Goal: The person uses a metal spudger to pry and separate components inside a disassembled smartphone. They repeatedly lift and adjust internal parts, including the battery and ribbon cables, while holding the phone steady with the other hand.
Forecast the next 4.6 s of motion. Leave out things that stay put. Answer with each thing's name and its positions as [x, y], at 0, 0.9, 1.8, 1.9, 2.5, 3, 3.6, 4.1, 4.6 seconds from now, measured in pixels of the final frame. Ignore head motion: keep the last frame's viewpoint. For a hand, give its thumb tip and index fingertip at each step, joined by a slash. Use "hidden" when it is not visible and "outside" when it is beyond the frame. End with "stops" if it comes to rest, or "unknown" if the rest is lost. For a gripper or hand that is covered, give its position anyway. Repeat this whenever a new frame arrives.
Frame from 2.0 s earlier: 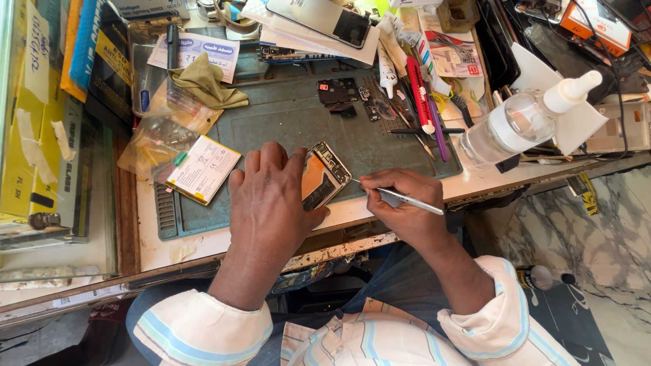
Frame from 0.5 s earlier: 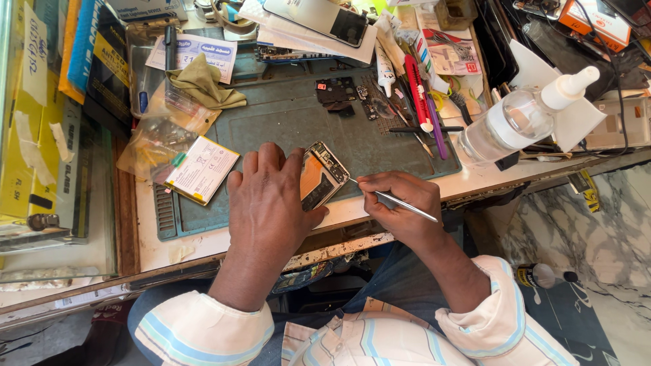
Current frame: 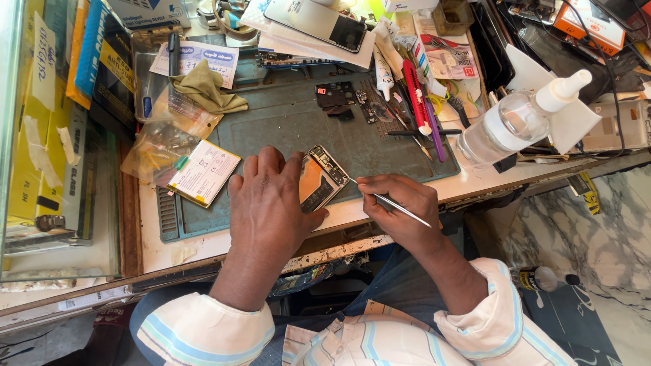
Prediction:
metal tweezers (spudger): [392, 202] [391, 204] [394, 197] [393, 197] [394, 199] [397, 193] [392, 204] [391, 197] [427, 182]
right hand: [365, 194]/[364, 187] [365, 194]/[362, 184] [366, 191]/[364, 181] [366, 190]/[363, 180] [365, 192]/[365, 182] [367, 190]/[364, 180] [362, 193]/[364, 187] [361, 190]/[359, 180] [404, 162]/[384, 166]

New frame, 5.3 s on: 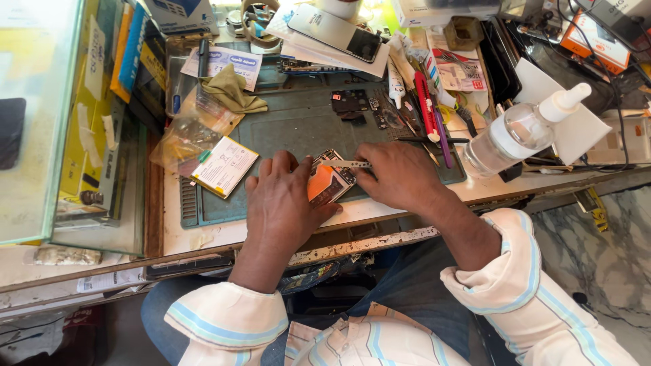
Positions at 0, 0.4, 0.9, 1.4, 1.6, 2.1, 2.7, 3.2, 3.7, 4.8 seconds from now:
metal tweezers (spudger): [357, 164] [362, 155] [368, 146] [399, 247] [436, 185] [394, 184] [395, 190] [394, 190] [397, 186] [393, 190]
right hand: [357, 174]/[364, 162] [354, 164]/[362, 158] [356, 152]/[368, 154] [400, 257]/[404, 256] [432, 172]/[409, 191] [373, 182]/[372, 169] [370, 186]/[373, 177] stops

